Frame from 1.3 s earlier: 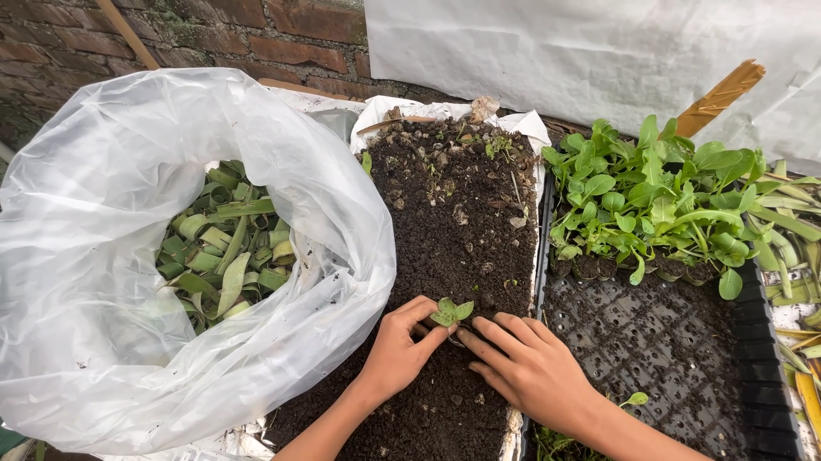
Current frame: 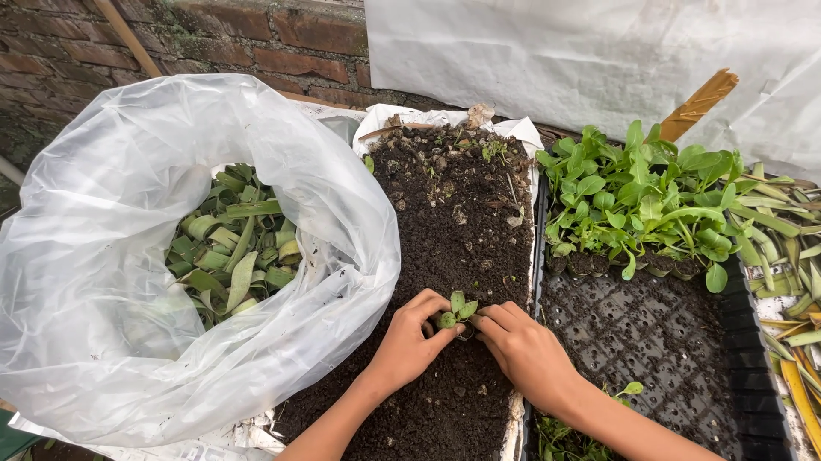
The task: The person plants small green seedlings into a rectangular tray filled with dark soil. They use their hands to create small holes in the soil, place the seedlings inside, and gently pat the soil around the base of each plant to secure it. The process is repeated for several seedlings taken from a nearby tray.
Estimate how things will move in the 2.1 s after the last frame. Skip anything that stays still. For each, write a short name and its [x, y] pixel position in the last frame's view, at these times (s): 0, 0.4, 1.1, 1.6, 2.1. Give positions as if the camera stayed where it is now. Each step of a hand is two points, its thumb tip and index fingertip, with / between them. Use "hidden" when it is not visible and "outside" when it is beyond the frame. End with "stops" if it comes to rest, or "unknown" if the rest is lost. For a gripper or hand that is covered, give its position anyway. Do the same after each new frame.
left hand: [464, 327]/[461, 319] [463, 323]/[462, 321] [463, 321]/[460, 321] [462, 312]/[459, 317] [456, 310]/[460, 312]
right hand: [482, 336]/[477, 323] [483, 334]/[476, 313] [494, 335]/[482, 329] [477, 335]/[468, 316] [481, 360]/[469, 311]

